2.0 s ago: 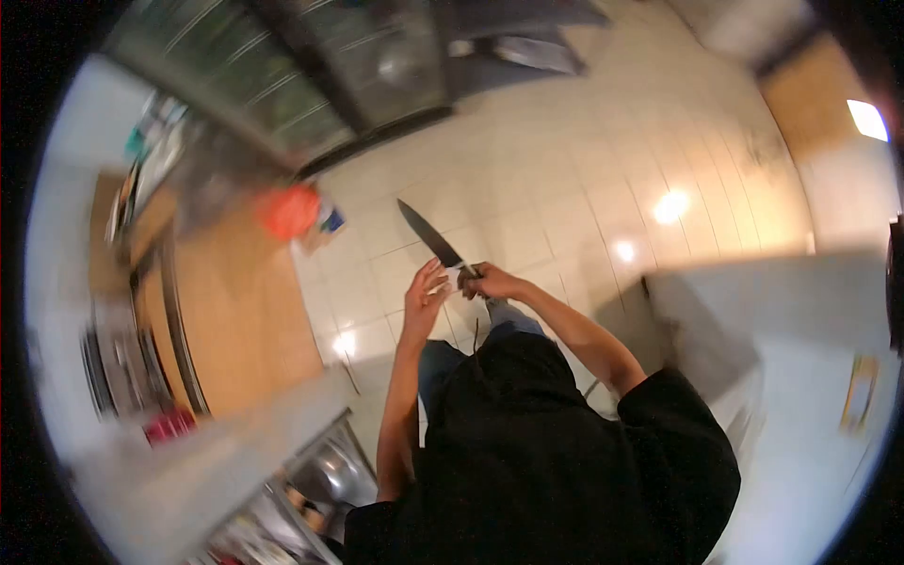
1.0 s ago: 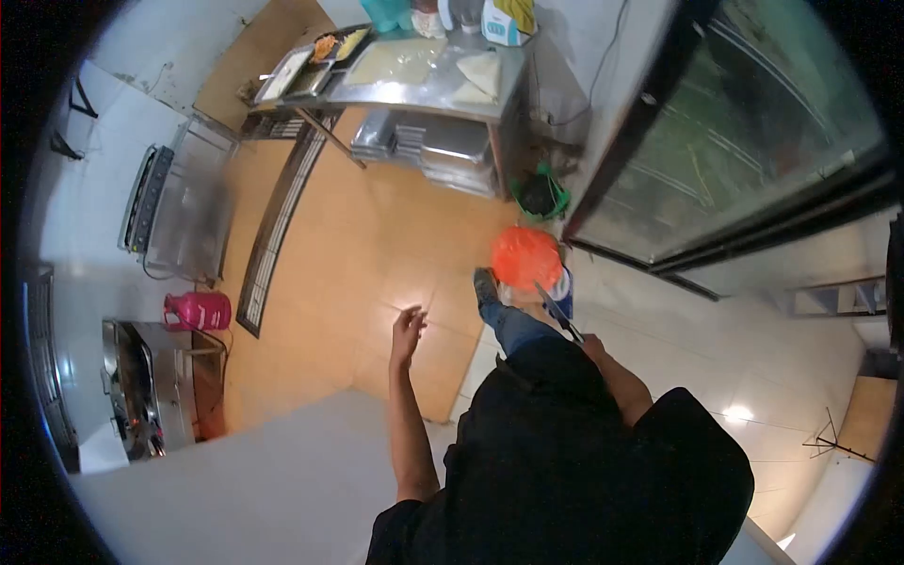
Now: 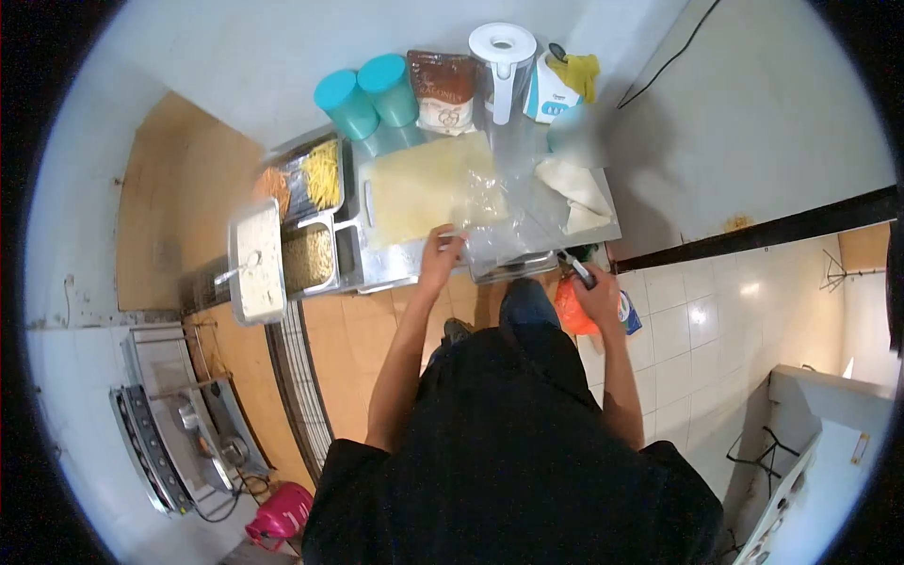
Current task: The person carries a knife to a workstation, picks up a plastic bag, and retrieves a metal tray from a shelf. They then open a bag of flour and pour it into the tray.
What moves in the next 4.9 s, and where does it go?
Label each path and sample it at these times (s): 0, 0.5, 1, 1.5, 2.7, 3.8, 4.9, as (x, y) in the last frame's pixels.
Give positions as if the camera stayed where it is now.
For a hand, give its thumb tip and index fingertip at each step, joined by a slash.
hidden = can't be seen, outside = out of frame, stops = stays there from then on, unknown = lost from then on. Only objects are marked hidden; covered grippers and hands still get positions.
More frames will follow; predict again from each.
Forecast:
large kitchen knife: (555, 246) (528, 142) (532, 145) (535, 140) stops
clear plastic bag: (487, 219) (487, 219) (499, 226) (510, 214) (542, 219) (528, 231) (522, 221)
left hand: (461, 235)/(451, 225) (473, 237)/(469, 233) (492, 230)/(498, 219) (521, 230)/(521, 214) (552, 184)/(559, 185) (568, 224)/(562, 214) (548, 204)/(551, 185)
right hand: (576, 272)/(579, 264) (563, 154)/(560, 141) (565, 147)/(559, 134) (573, 143)/(567, 132) (602, 199)/(606, 188) (597, 201)/(601, 189) (602, 191)/(610, 179)

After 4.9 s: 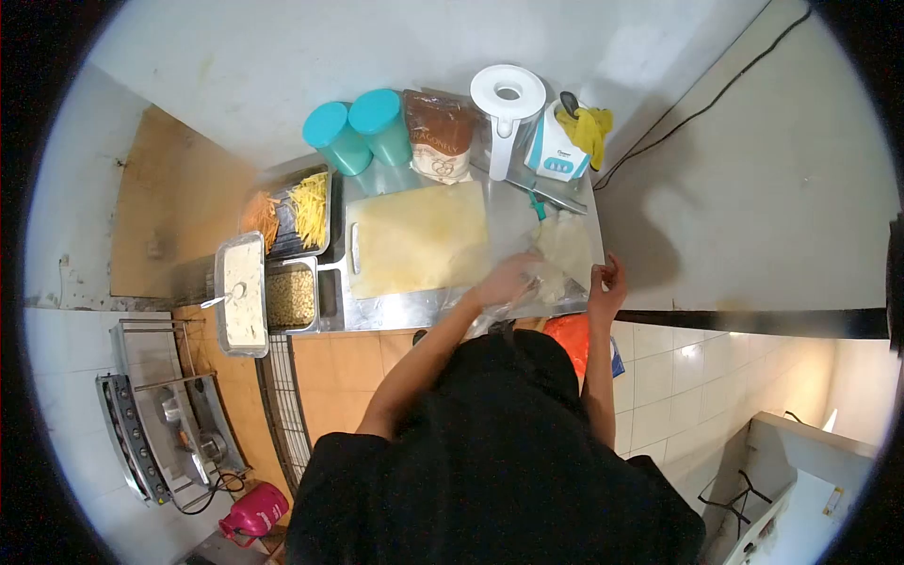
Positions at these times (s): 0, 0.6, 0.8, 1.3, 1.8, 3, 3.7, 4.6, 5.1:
clear plastic bag: (508, 282) (472, 279) (522, 264) (521, 272) stops
empty rectangular metal tray: hidden hidden hidden hidden hidden (398, 337) (409, 282) (413, 258) (405, 311)
left hand: (535, 277)/(541, 255) (417, 258)/(446, 260) (371, 267)/(391, 260) (386, 366)/(395, 361) (376, 386)/(384, 378) (415, 427)/(420, 423) (395, 284)/(390, 278) (391, 277)/(394, 276) (371, 331)/(374, 321)
right hand: (595, 265)/(606, 253) (482, 261)/(483, 257) (541, 235)/(528, 256) (383, 368)/(382, 343) (447, 388)/(436, 380) (459, 452)/(462, 445) (425, 285)/(437, 271) (427, 276)/(446, 263) (439, 312)/(443, 303)

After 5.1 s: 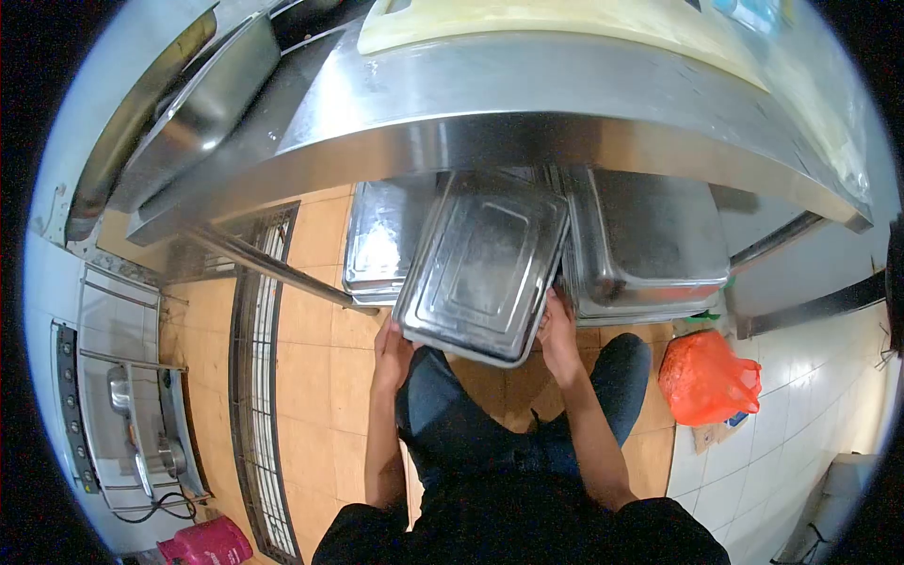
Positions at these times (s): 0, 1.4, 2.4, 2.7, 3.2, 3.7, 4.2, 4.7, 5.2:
clear plastic bag: (797, 106) (797, 106) (825, 85) hidden hidden hidden hidden hidden hidden
empty rectangular metal tray: (483, 266) hidden outside (564, 34) (561, 43) outside outside outside outside

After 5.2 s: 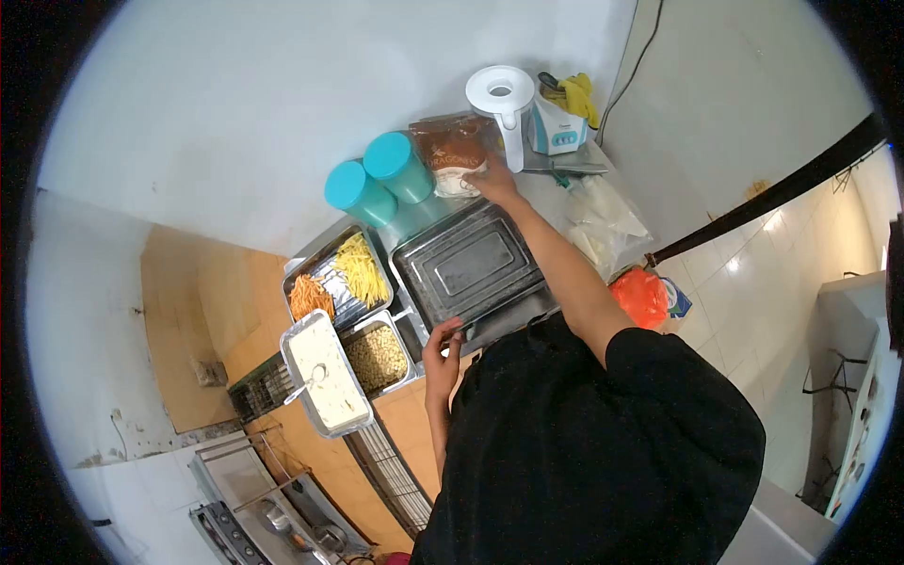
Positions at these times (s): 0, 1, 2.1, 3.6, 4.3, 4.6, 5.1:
brown and white flour bag: (456, 154) (459, 153) (428, 306) (440, 329) (445, 317) (453, 318) (454, 324)
left hand: (460, 331)/(460, 321) (463, 332)/(461, 320) (456, 335)/(424, 313) (446, 359)/(424, 336) (451, 345)/(421, 320) (466, 349)/(416, 313) (466, 345)/(423, 320)
right hand: (464, 174)/(486, 145) (460, 143)/(466, 143) (433, 298)/(427, 283) (473, 278)/(456, 255) (455, 339)/(434, 311) (453, 323)/(440, 305) (452, 313)/(446, 305)

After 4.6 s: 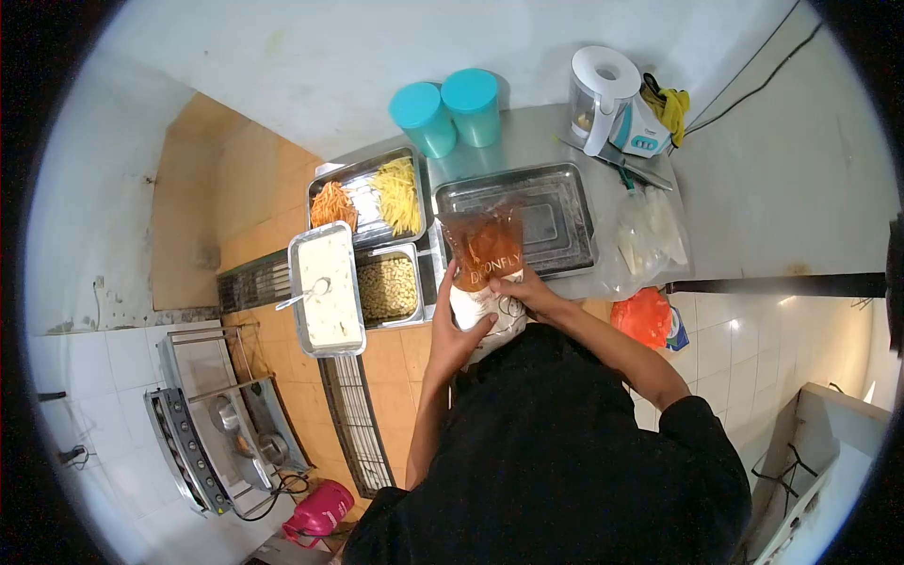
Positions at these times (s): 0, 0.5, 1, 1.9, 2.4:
brown and white flour bag: (486, 275) (483, 281) (487, 287) (473, 292) (504, 287)
left hand: (494, 313)/(455, 260) (495, 309)/(459, 269) (498, 308)/(462, 263) (482, 307)/(440, 268) (520, 298)/(481, 252)
right hand: (489, 283)/(479, 259) (490, 271)/(482, 260) (497, 264)/(483, 263) (486, 258)/(464, 278) (519, 249)/(488, 265)

